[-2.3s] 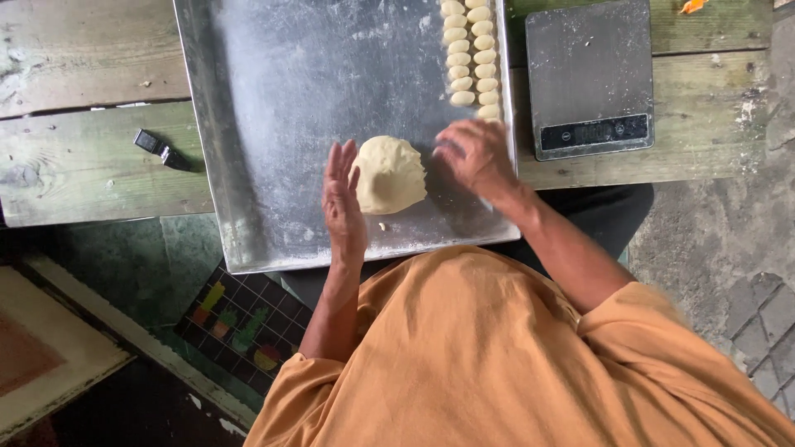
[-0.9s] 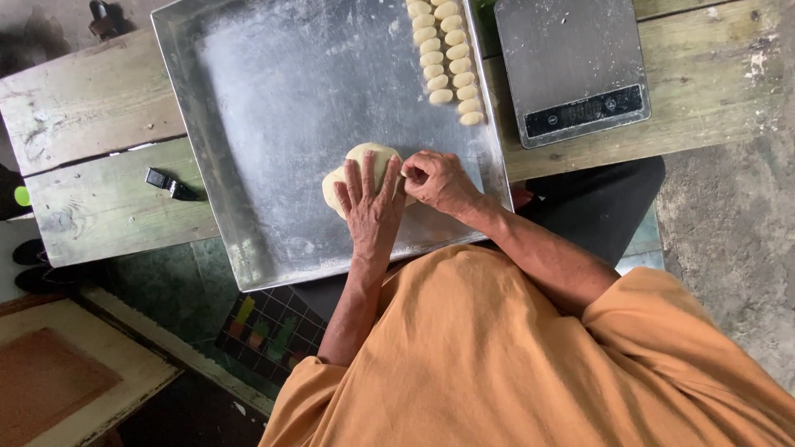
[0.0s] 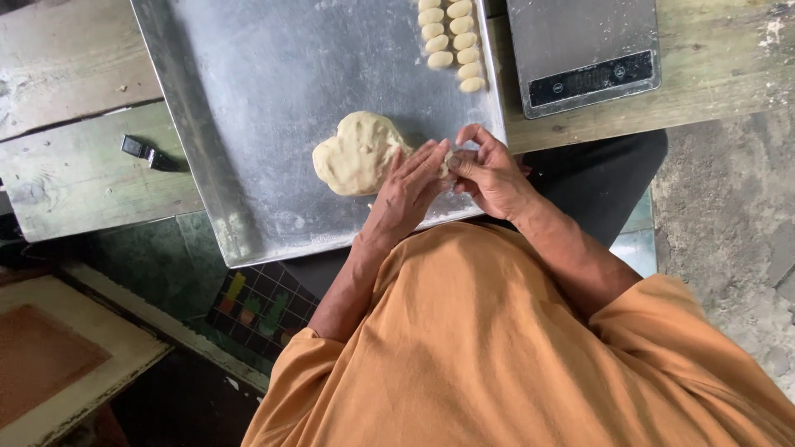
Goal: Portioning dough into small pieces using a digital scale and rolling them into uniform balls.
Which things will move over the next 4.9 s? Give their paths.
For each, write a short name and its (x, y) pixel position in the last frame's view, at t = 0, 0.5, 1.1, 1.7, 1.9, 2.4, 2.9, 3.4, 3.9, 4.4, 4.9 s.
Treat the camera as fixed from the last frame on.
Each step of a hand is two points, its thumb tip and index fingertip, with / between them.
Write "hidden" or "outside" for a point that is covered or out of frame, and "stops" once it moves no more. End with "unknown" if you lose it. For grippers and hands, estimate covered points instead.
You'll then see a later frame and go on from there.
small dough portion: (447, 165) (504, 103) (585, 14) (597, 21) stops
tiny dough scrap: hidden hidden hidden hidden hidden hidden (427, 182) (539, 138) (636, 59) (585, 24) hidden
left hand: (450, 181)/(446, 141) (449, 180)/(440, 172) (409, 167)/(403, 145) (397, 181)/(394, 152) (400, 181)/(396, 151) (399, 173)/(395, 149) (399, 174)/(396, 148) (397, 177)/(393, 150) (387, 171)/(386, 151) stops
right hand: (445, 161)/(454, 147) (442, 172)/(443, 169) (597, 2)/outside (408, 165)/(405, 158) (407, 162)/(402, 149) (400, 166)/(405, 159) (423, 187)/(426, 183) (526, 142)/(541, 133) (640, 65)/(653, 49) (594, 28)/(594, 26) (693, 62)/(698, 19)

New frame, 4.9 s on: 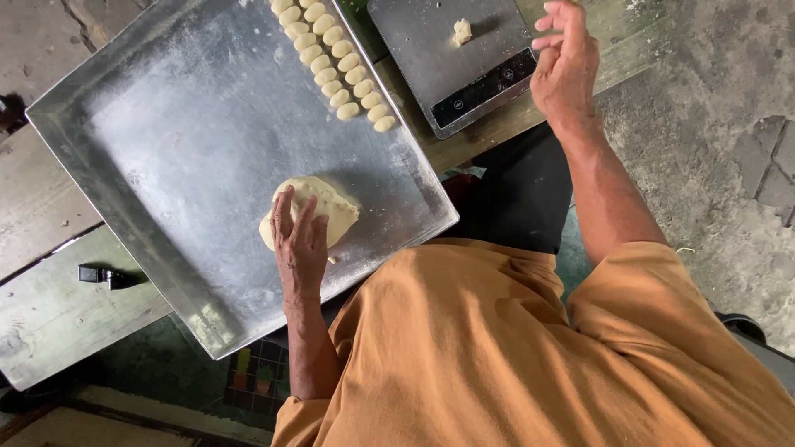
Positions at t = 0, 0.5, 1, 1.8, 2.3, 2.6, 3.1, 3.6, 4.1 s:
left hand: (322, 216)/(316, 199) (322, 217)/(318, 200) (321, 218)/(316, 201) (323, 218)/(320, 207) (343, 224)/(327, 201) stops
right hand: (563, 40)/(549, 4) (556, 68)/(550, 38) (550, 83)/(544, 42) (485, 109)/(485, 100) (342, 206)/(342, 201) (347, 214)/(347, 203) (356, 218)/(357, 210) (371, 227)/(372, 221) (379, 170)/(373, 169)

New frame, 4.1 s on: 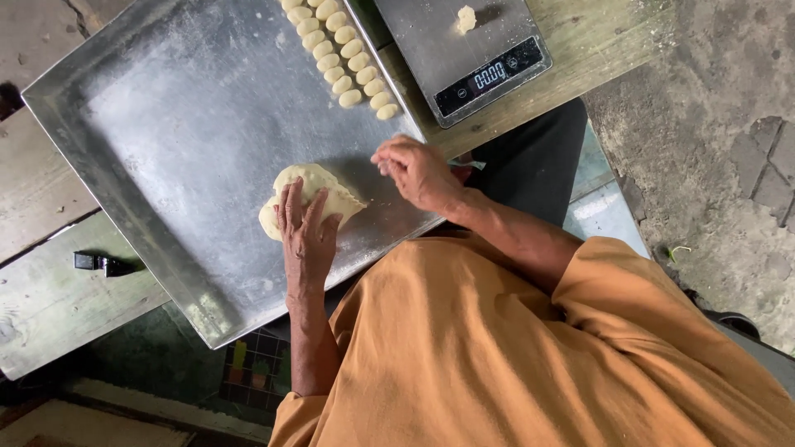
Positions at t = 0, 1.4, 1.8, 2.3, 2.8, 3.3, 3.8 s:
small dough portion: (466, 20) hidden (366, 178) (412, 154) (394, 204) (379, 195) (384, 199)
left hand: (342, 214)/(328, 193) (380, 184)/(373, 146) (361, 171)/(357, 163) (357, 184)/(357, 162) (402, 208)/(397, 191) (381, 199)/(381, 188) (386, 204)/(384, 192)
right hand: (383, 159)/(377, 158) (388, 103)/(368, 72) (370, 185)/(366, 173) (412, 160)/(412, 154) (398, 191)/(401, 206) (460, 124)/(466, 106) (499, 97)/(513, 69)

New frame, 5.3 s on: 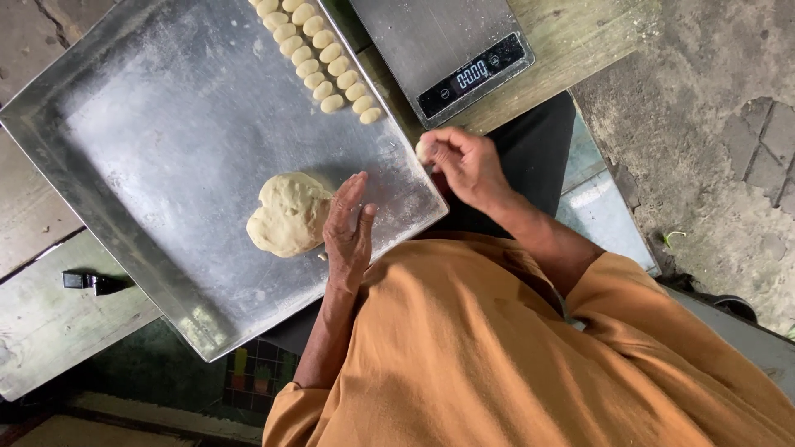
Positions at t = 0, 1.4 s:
small dough portion: (425, 151) (453, 35)
left hand: (374, 206)/(365, 178) (291, 219)/(311, 222)
right hand: (425, 146)/(422, 139) (405, 206)/(406, 205)

